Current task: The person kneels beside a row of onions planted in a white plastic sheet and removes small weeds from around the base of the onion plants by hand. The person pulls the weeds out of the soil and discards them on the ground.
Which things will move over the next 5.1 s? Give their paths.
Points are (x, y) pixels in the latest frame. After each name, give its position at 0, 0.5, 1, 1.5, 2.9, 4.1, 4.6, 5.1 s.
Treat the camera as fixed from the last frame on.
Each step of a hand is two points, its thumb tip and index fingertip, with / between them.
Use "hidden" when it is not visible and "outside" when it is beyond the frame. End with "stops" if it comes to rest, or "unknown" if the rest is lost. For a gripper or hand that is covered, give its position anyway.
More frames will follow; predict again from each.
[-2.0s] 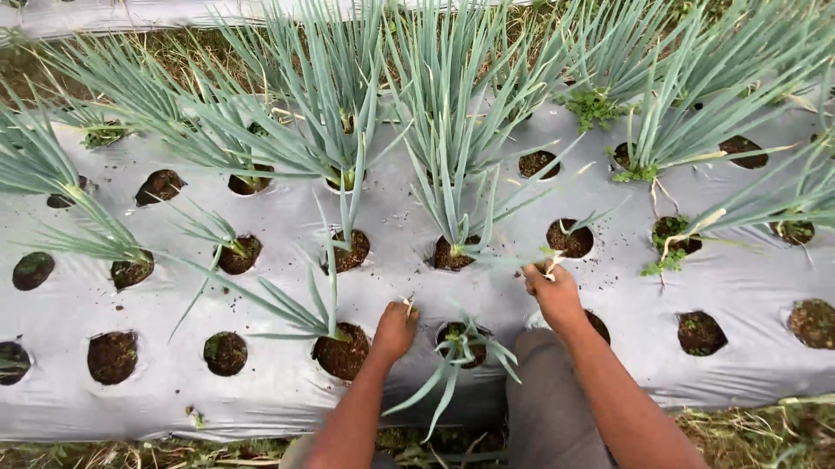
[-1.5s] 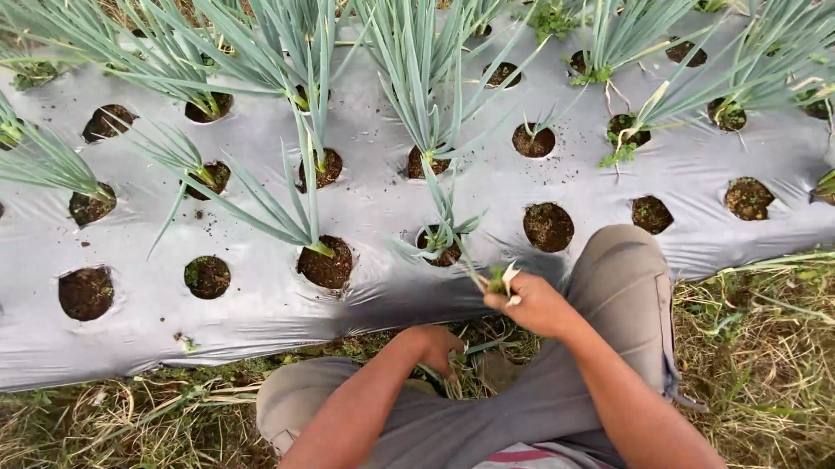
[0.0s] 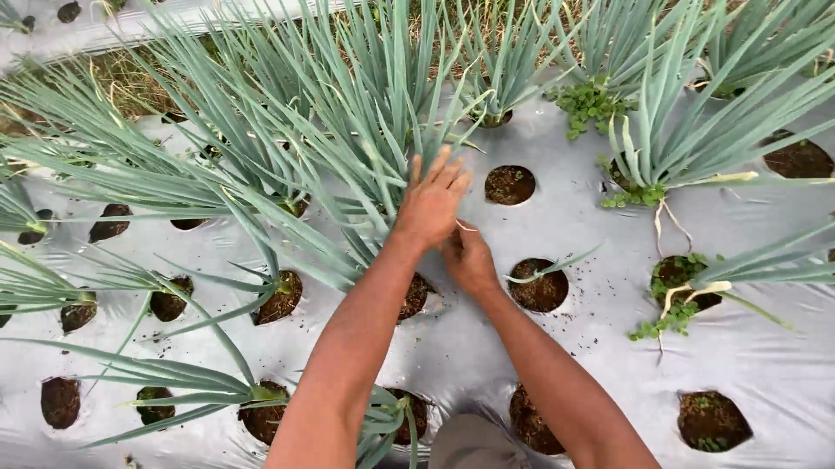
yellowed onion leaf: (465, 225) (431, 206) (452, 220) (410, 219) (423, 164) (600, 396) hidden hidden
large green onion plant: (359, 195) (308, 193) (298, 190) (284, 191) (293, 173) (365, 176) hidden hidden
left hand: (463, 193)/(471, 171) (399, 203)/(401, 187) (383, 202)/(387, 190) (373, 207)/(381, 193) (385, 208)/(392, 190) (534, 377)/(543, 338) outside/(494, 431) outside/(462, 429)
right hand: (447, 244)/(451, 233) (406, 202)/(411, 192) (424, 203)/(426, 207) (417, 186)/(420, 165) (450, 144)/(452, 125) (584, 375)/(583, 401) outside outside

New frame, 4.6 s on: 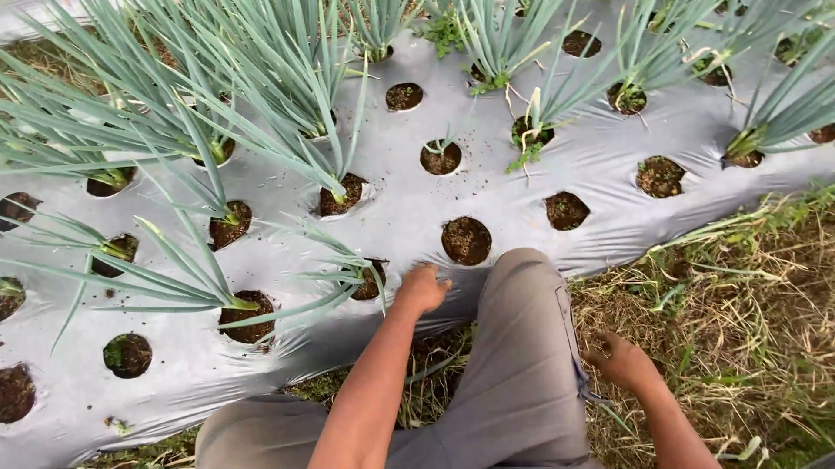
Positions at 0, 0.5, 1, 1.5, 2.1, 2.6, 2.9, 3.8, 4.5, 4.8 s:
left hand: (450, 283)/(434, 266) (420, 290)/(410, 253) (448, 255)/(433, 220) (534, 235)/(535, 201) (536, 239)/(548, 209) (526, 237)/(534, 208) (536, 229)/(544, 205) (541, 241)/(553, 224) (543, 241)/(553, 225) (543, 221)/(545, 203)
right hand: (580, 355)/(594, 335) (603, 294)/(611, 279) (637, 262)/(647, 246) (607, 192)/(611, 186) (637, 220)/(641, 215) (597, 234)/(600, 229) (577, 222)/(575, 224) (561, 238)/(563, 237) (572, 224)/(574, 229) (570, 258)/(566, 254)

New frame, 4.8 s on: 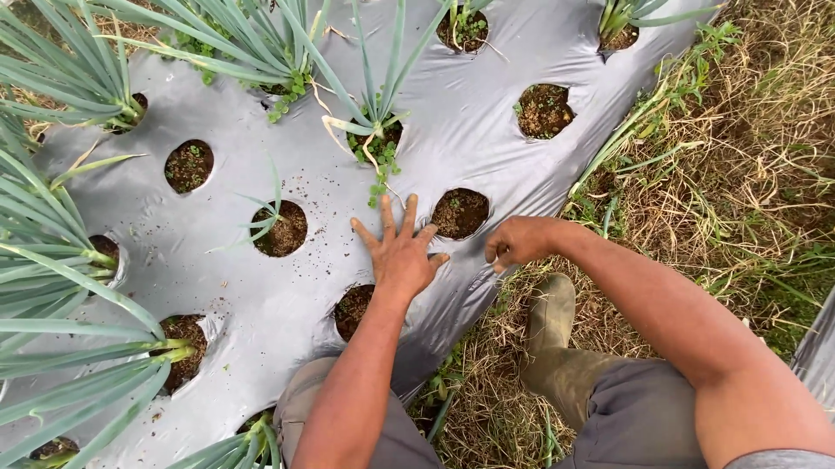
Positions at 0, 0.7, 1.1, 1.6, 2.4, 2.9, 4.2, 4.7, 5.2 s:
leafy green weed clump: (382, 169) (382, 169) (382, 169) (382, 169) (408, 127) (384, 159) (413, 155) (383, 159) (392, 153)
pale withered onion leaf: (339, 125) (339, 125) (339, 125) (339, 125) (339, 125) (339, 125) (339, 125) (339, 125) (348, 139)
left hand: (444, 256)/(435, 227) (430, 248)/(428, 217) (426, 237)/(420, 211) (383, 202)/(363, 169) (388, 199)/(364, 164) (389, 200)/(363, 166) (379, 143)/(358, 123) (382, 161)/(383, 157) (383, 166)/(366, 136)
right hand: (497, 269)/(491, 261) (444, 194)/(450, 190) (446, 224)/(449, 223) (392, 169)/(398, 143) (404, 135)/(406, 135) (392, 157)/(399, 147) (398, 139)/(400, 138) (392, 154)/(394, 149) (396, 152)/(401, 152)

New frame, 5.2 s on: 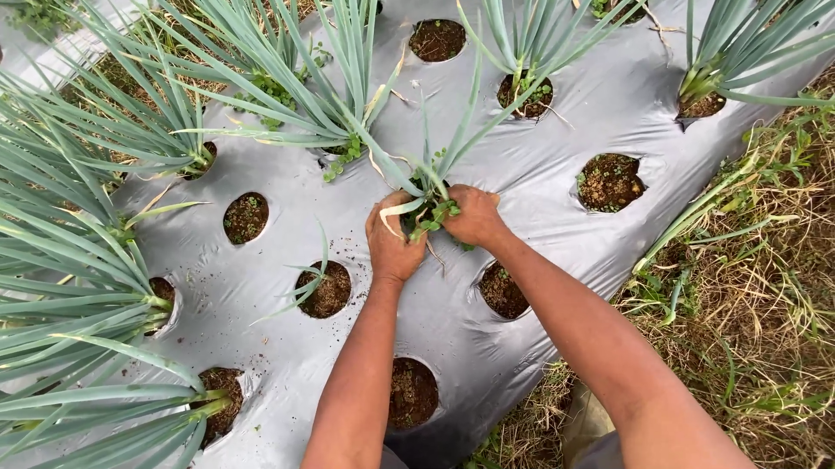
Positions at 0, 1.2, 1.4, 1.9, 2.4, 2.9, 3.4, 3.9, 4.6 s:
leafy green weed clump: (437, 215) (437, 221) (444, 219) (539, 247) (724, 385) hidden hidden hidden hidden
pale withered onion leaf: (393, 214) (491, 280) (501, 273) (604, 315) hidden hidden hidden hidden hidden
small weed sprigs: hidden hidden hidden hidden (416, 219) (416, 219) (407, 217) (404, 217) (390, 192)
left hand: (426, 230)/(411, 198) (420, 218)/(428, 202) (421, 219)/(432, 201) (434, 231)/(431, 202) (444, 277)/(431, 240) (430, 247)/(414, 220) (404, 226)/(404, 214) (408, 223)/(404, 210) (393, 187)/(389, 192)
right hand: (441, 214)/(446, 213) (432, 218)/(444, 220) (433, 215)/(446, 222) (521, 234)/(527, 249) (743, 373)/(709, 331) (474, 243)/(475, 232) (425, 224)/(430, 220) (445, 195)/(451, 196) (438, 201)/(447, 200)

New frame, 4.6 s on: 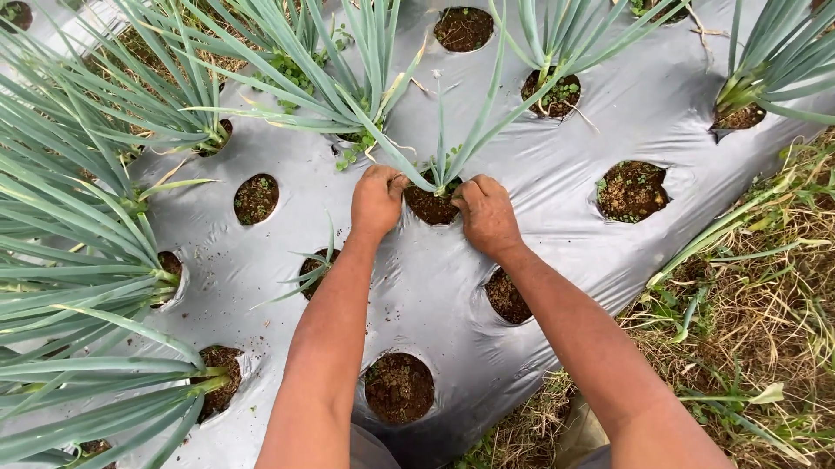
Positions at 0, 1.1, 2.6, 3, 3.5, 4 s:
small weed sprigs: (402, 186) hidden (417, 200) stops
left hand: (406, 181)/(402, 185) (413, 184)/(407, 183) (411, 201)/(420, 200) (410, 199)/(411, 190) stops
right hand: (451, 198)/(460, 198) (450, 198)/(458, 197) (453, 173)/(458, 178) (453, 177)/(457, 174) (456, 169)/(459, 177) (443, 175)/(445, 179)

